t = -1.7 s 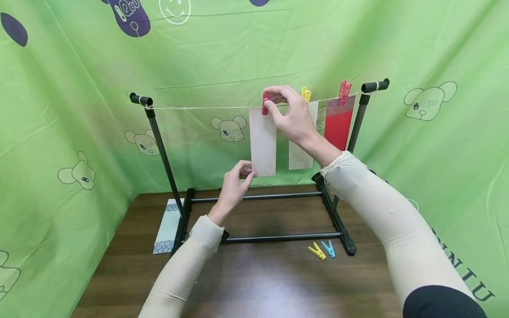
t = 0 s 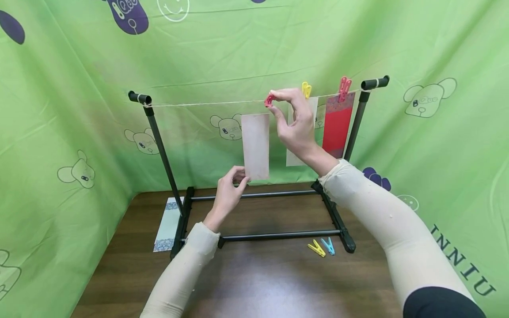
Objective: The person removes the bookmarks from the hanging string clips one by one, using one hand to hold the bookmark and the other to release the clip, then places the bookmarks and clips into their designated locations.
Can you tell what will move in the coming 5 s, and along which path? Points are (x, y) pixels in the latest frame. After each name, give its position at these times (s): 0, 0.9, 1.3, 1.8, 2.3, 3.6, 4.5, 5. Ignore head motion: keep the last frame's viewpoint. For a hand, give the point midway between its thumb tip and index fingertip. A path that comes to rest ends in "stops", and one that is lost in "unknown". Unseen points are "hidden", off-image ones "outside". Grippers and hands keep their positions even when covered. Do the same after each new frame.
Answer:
pale pink bookmark: (256, 147) (246, 150) (240, 151) (235, 154) (231, 157) (221, 168) (214, 173) (210, 177)
red clothespin: (270, 101) (273, 112) (277, 117) (279, 123) (280, 130) (287, 149) (292, 160) (294, 168)
left hand: (262, 174) (254, 177) (250, 178) (244, 181) (240, 183) (231, 194) (225, 198) (222, 202)
right hand: (283, 99) (288, 112) (291, 117) (292, 123) (292, 131) (299, 151) (304, 163) (305, 171)

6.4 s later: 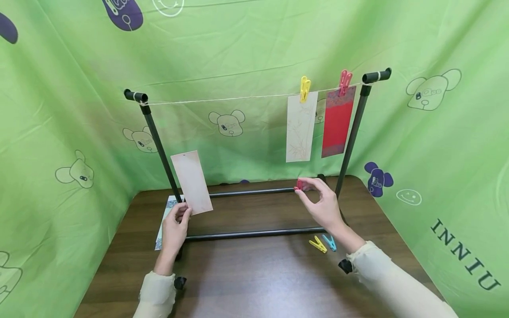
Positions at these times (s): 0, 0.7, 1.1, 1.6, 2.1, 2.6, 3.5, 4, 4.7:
pale pink bookmark: (192, 183) (185, 189) (180, 191) (172, 195) (167, 198) (159, 200) (160, 206) (161, 212) (165, 222)
red clothespin: (299, 185) (301, 195) (301, 201) (303, 206) (304, 213) (303, 220) (303, 233) (302, 240) (304, 240)
left hand: (204, 207) (195, 213) (190, 215) (182, 219) (176, 222) (167, 224) (163, 229) (164, 231) (166, 240)
right hand: (311, 186) (312, 197) (313, 202) (314, 208) (315, 214) (314, 221) (313, 235) (313, 242) (314, 241)

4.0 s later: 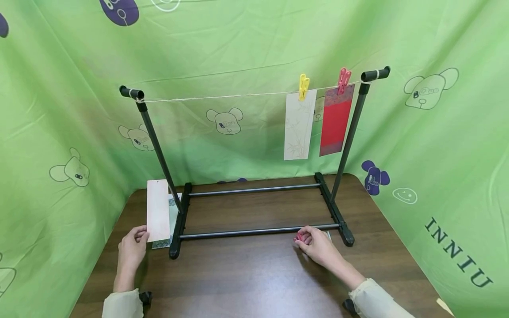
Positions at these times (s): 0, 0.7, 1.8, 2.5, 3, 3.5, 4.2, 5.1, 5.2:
pale pink bookmark: (158, 210) (162, 220) (164, 225) stops
left hand: (161, 230) (163, 238) (163, 242) (163, 244) (164, 244) (164, 244) (169, 238) (182, 231) (184, 230)
right hand: (311, 240) (311, 239) (310, 242) (309, 240) (310, 239) (310, 239) (310, 231) (309, 221) (309, 221)

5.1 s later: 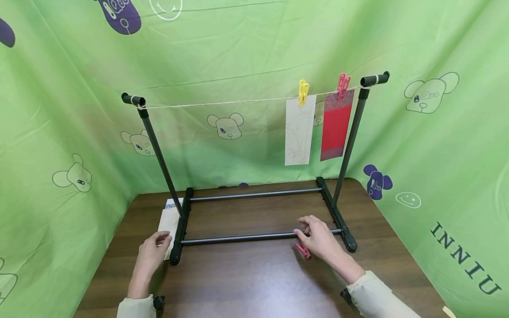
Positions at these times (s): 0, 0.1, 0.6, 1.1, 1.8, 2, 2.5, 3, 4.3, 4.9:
left hand: (183, 235) (185, 234) (193, 230) (203, 227) (217, 220) (222, 218) (235, 214) (244, 210) (263, 197) (273, 190)
right hand: (311, 226) (310, 225) (311, 220) (310, 215) (308, 211) (309, 209) (311, 205) (310, 200) (316, 182) (321, 174)

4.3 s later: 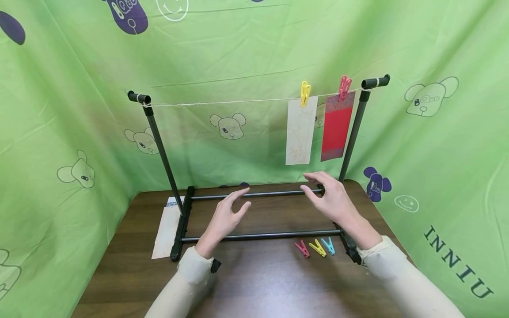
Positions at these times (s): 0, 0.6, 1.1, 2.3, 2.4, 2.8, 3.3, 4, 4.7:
left hand: (264, 196) (274, 190) (279, 184) (291, 170) (292, 169) (297, 165) (301, 163) (304, 163) (306, 164)
right hand: (316, 182) (321, 174) (320, 162) (323, 136) (323, 135) (328, 125) (329, 116) (330, 101) (323, 90)

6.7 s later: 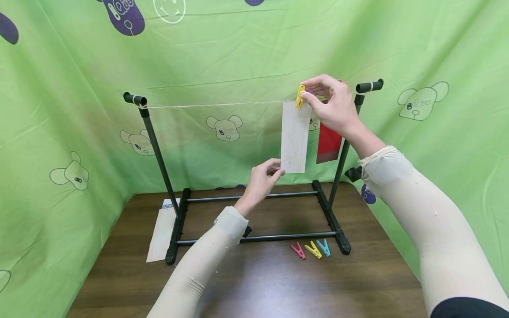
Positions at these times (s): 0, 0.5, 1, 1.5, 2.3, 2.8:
cream white bookmark: (295, 137) (295, 137) (286, 139) (278, 141) (263, 142) (256, 145)
yellow clothespin: (301, 96) (302, 95) (306, 91) (307, 92) (306, 103) (308, 113)
left hand: (299, 167) (297, 167) (290, 168) (283, 171) (271, 172) (264, 176)
right hand: (315, 91) (317, 90) (322, 86) (324, 89) (323, 102) (323, 112)

